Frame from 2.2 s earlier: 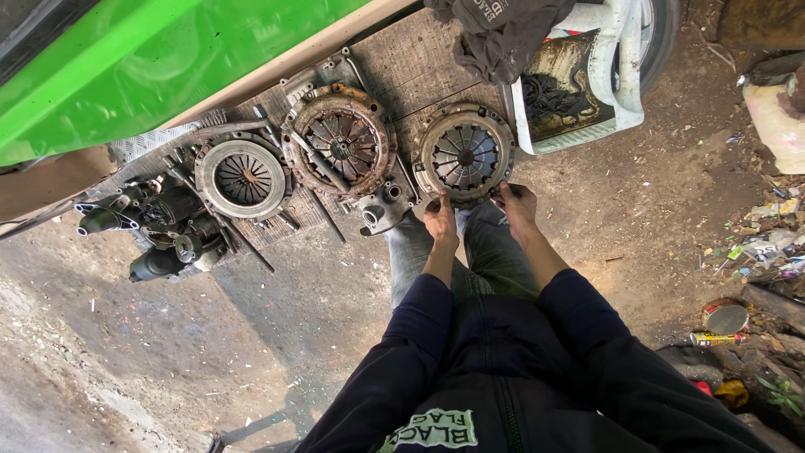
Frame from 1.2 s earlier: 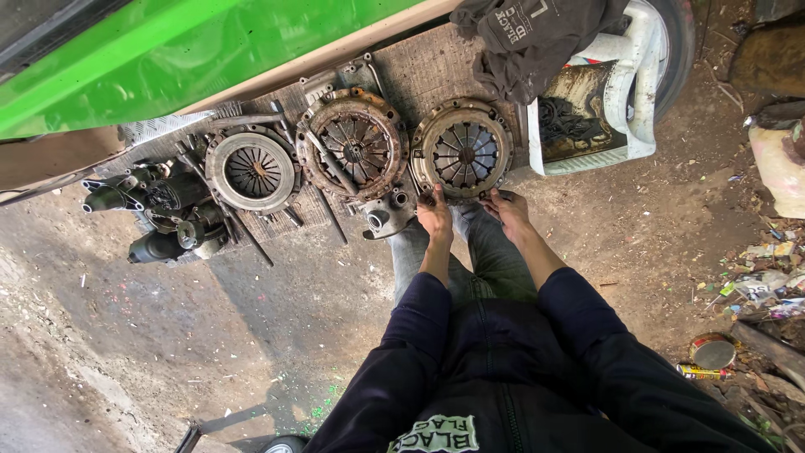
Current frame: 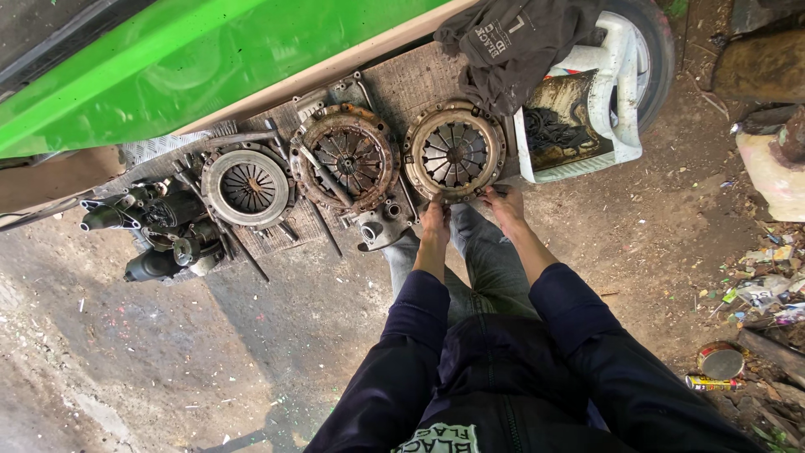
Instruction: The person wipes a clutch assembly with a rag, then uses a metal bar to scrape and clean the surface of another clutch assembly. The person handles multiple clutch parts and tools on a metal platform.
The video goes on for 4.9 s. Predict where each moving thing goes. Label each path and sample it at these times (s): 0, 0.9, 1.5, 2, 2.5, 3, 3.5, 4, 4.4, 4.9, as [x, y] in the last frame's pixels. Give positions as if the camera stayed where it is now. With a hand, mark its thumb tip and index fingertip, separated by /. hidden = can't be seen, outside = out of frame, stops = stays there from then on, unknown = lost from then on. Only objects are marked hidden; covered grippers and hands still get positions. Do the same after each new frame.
tan clutch pressure plate: [455, 151] [459, 139] [448, 132] stops
slim brush with metal ferrule: [326, 176] [326, 176] [326, 176] [336, 163] [373, 165] [356, 181] [322, 173] [280, 165] [278, 161] [268, 162]
left hand: [443, 187]/[440, 193] [459, 177]/[462, 186] [364, 188]/[358, 183] [361, 178]/[340, 183] [392, 187]/[390, 192] [367, 193]/[371, 193] [344, 193]/[344, 189] [305, 184]/[290, 188] [305, 180]/[289, 187] [294, 182]/[288, 181]
right hand: [488, 186]/[489, 186] [494, 173]/[509, 169] [483, 190]/[488, 184] [452, 204]/[454, 199] [422, 216]/[436, 207] [377, 216]/[398, 200] [341, 219]/[355, 205] [379, 217]/[384, 213] [341, 195]/[350, 182] [297, 204]/[306, 188]

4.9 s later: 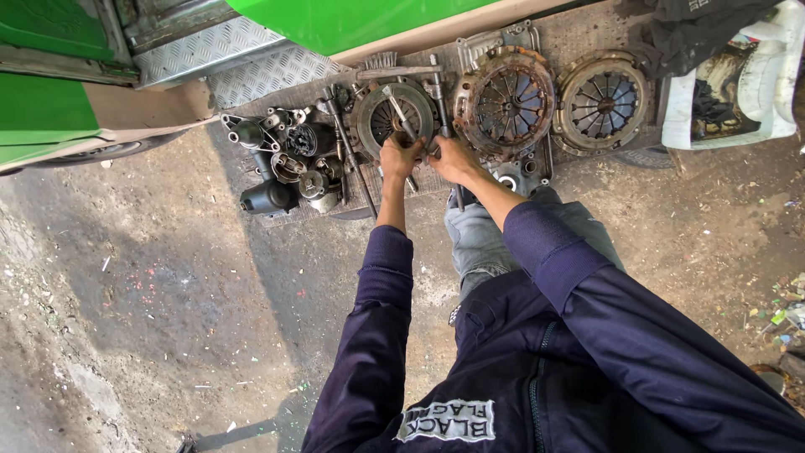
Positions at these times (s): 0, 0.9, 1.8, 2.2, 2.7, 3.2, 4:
rusty clutch pressure plate: [507, 103] [507, 103] [507, 103] [507, 103] [490, 119] [492, 123] [497, 123]
slim brush with metal ferrule: [400, 115] [393, 123] [405, 119] [393, 142] stops
left hand: [423, 139]/[411, 139] [408, 150]/[391, 146] [406, 141]/[381, 139] [450, 123]/[419, 109] [445, 126]/[437, 118] [443, 124]/[430, 115] [450, 129]/[437, 124]
right hand: [425, 161]/[432, 148] [422, 171]/[425, 157] [413, 183]/[421, 151] [447, 165]/[446, 160] [492, 176]/[490, 176] [527, 167]/[529, 170] [536, 128]/[536, 132]

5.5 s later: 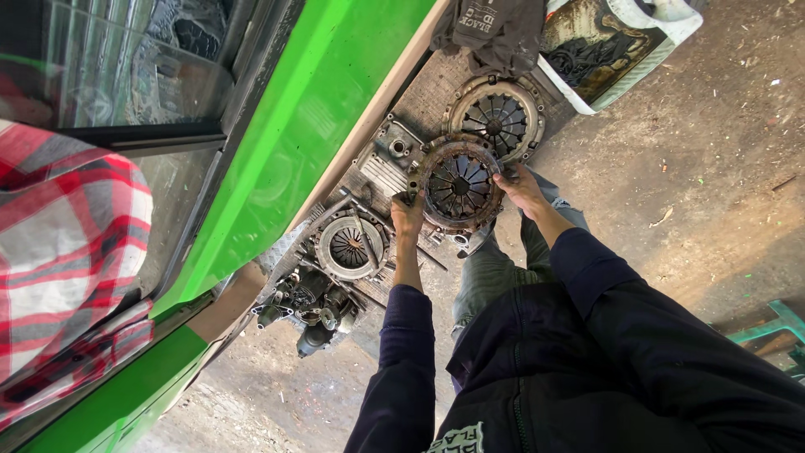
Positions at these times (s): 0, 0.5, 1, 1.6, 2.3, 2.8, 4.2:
wooden-handled wire brush: [327, 214] [327, 214] [327, 214] [327, 214] [327, 214] [300, 216] [485, 177]
left hand: [424, 192]/[412, 201] [426, 183]/[416, 186] [407, 225]/[385, 222] [398, 268]/[389, 265] [366, 285]/[357, 282] [351, 293]/[349, 289] [461, 246]/[445, 230]
right hand: [493, 174]/[503, 163] [495, 175]/[507, 169] [511, 185]/[522, 174] [442, 241]/[441, 234] [362, 275]/[364, 265] [313, 237]/[298, 216] [487, 231]/[496, 220]

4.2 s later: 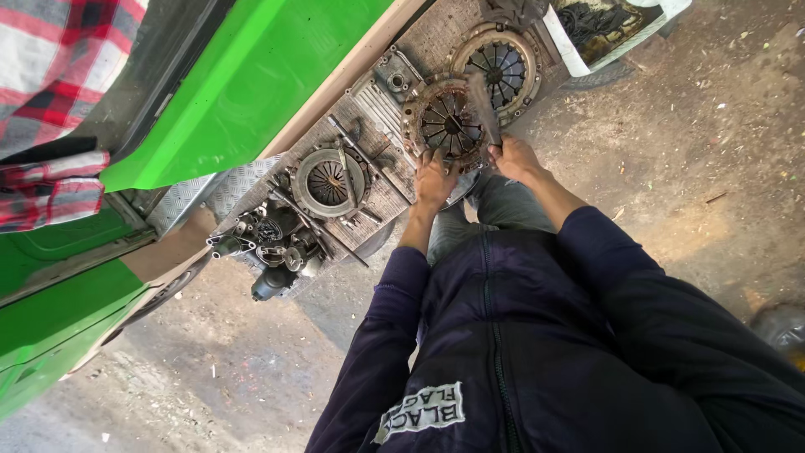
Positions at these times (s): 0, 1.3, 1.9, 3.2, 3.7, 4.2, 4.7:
wooden-handled wire brush: [484, 111] [434, 126] [445, 110] [446, 124] [460, 118] [478, 99] [486, 98]
left hand: [460, 162]/[445, 146] [456, 181]/[439, 157] [458, 177]/[442, 156] [444, 177]/[426, 157] [451, 179]/[429, 150] [442, 178]/[433, 146] [436, 175]/[432, 148]
right hand: [487, 147]/[496, 141] [478, 130]/[483, 128] [477, 132]/[485, 130] [479, 140]/[486, 137] [481, 146]/[490, 140] [476, 140]/[486, 139] [476, 139]/[488, 140]

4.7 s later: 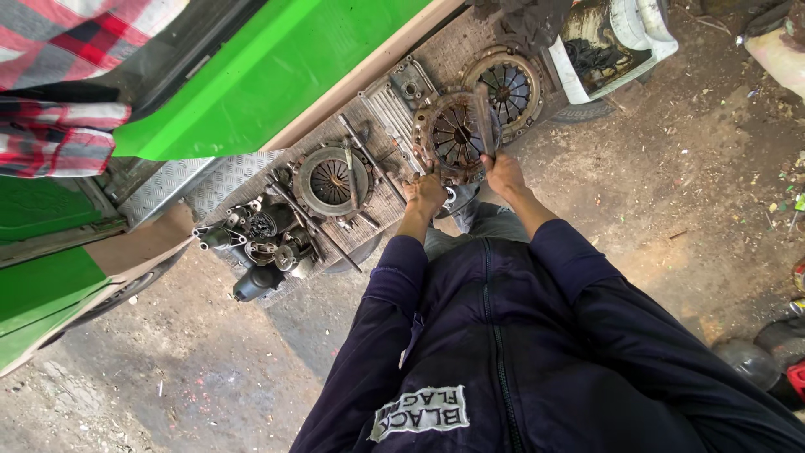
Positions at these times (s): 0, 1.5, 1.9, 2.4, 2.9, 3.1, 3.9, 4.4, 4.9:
wooden-handled wire brush: [484, 122] [455, 132] [462, 131] [463, 134] [474, 118] [468, 132] [468, 129] [468, 124] [460, 113]
right hand: [479, 159]/[489, 162] [472, 160]/[482, 157] [474, 160]/[482, 162] [477, 160]/[487, 153] [484, 153]/[492, 153] [486, 155]/[494, 154] [486, 159]/[492, 160] [480, 153]/[486, 154] [467, 150]/[474, 149]

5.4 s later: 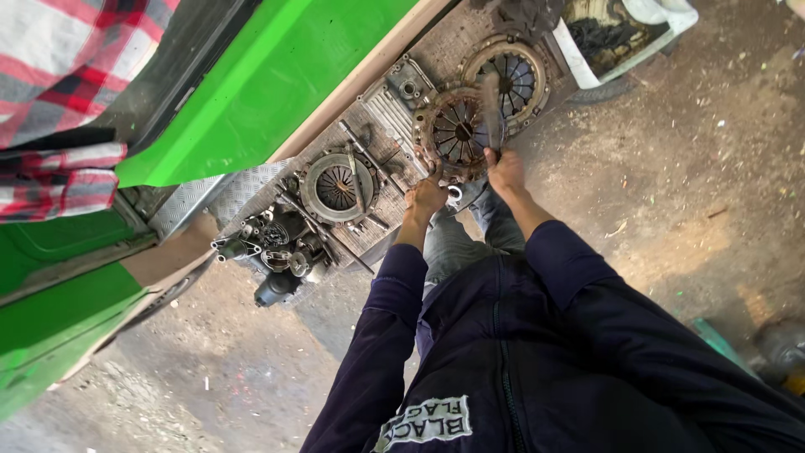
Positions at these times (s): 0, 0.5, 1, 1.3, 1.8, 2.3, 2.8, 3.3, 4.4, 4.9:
rusty clutch pressure plate: [460, 131] [453, 131] [455, 132] [455, 132] [461, 136] [459, 136] [451, 138] [444, 144] stops
wooden-handled wire brush: [492, 112] [480, 149] [458, 164] [475, 154] [491, 158] [475, 165] [464, 167] [451, 175] [465, 173] [455, 174]
left hand: [449, 189]/[440, 162] [435, 188]/[433, 158] [428, 197]/[429, 160] [429, 196]/[434, 159] [428, 198]/[431, 170] [424, 187]/[424, 174] [419, 188]/[419, 176] [410, 196]/[409, 187] [420, 191]/[406, 183] [419, 188]/[405, 184]
right hand: [481, 153]/[490, 156] [485, 185]/[499, 187] [475, 192]/[490, 197] [475, 193]/[487, 198] [487, 194]/[498, 198] [484, 198]/[496, 196] [481, 195]/[493, 194] [469, 199]/[484, 190] [471, 200]/[484, 193] [471, 200]/[479, 196]

